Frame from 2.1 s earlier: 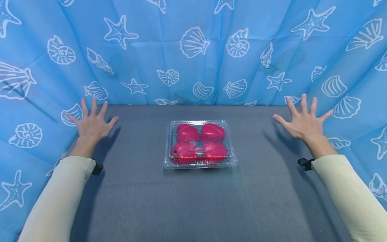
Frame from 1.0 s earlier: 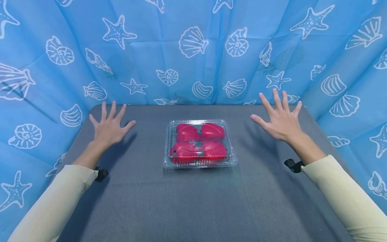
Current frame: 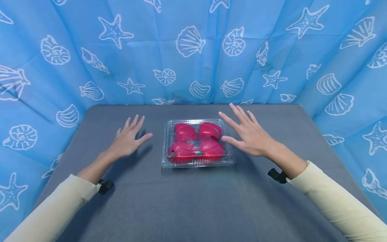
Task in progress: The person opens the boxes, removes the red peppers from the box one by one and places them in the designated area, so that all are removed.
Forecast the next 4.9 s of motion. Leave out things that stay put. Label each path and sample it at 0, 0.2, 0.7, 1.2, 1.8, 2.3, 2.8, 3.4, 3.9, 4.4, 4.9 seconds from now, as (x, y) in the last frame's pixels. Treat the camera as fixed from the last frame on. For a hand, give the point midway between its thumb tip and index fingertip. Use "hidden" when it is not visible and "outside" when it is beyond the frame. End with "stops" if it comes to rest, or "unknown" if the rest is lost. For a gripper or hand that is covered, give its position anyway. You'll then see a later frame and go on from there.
left hand: (151, 125) (155, 130) (162, 140) (164, 143) (167, 147) (166, 147) (165, 149) (165, 150) stops
right hand: (225, 127) (219, 133) (207, 152) (199, 162) (191, 170) (187, 170) (183, 171) (179, 169) stops

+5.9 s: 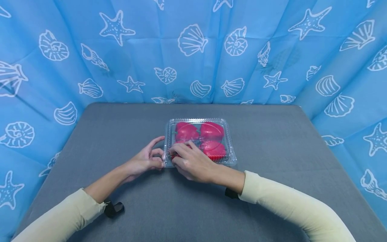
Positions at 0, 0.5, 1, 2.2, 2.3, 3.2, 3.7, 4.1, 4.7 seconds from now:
right hand: (176, 167) (177, 165) (177, 165) (201, 157) (203, 156) (220, 148) (221, 149) stops

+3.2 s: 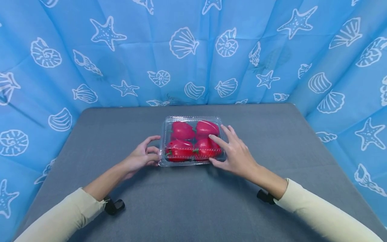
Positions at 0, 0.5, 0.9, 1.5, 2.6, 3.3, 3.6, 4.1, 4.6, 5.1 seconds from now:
right hand: (214, 148) (215, 149) (216, 149) (218, 149) (220, 148) (227, 131) (227, 123) (226, 110) (225, 98) (226, 94)

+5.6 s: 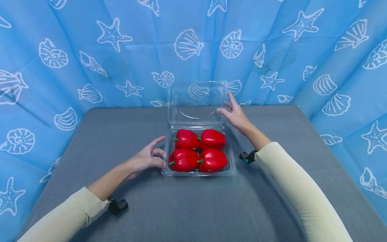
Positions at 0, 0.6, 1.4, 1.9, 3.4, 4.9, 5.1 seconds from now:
right hand: (228, 100) (225, 108) (229, 120) (225, 135) (218, 157) stops

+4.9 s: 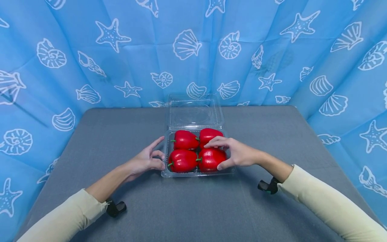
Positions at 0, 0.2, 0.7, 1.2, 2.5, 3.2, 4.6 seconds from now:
red bell pepper: (212, 159) (213, 159) (212, 158) (220, 145) (261, 116) (270, 125) (270, 125)
right hand: (215, 158) (216, 157) (216, 153) (224, 141) (269, 110) (278, 119) (250, 115)

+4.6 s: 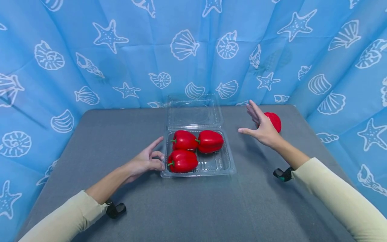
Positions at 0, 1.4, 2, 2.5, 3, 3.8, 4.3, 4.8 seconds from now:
red bell pepper: (210, 142) (210, 142) (209, 143) (210, 144) (210, 144) (221, 135) (235, 120) (245, 119)
right hand: (248, 115) (216, 137) (214, 138) (214, 139) (214, 142) (226, 134) (240, 118) (250, 115)

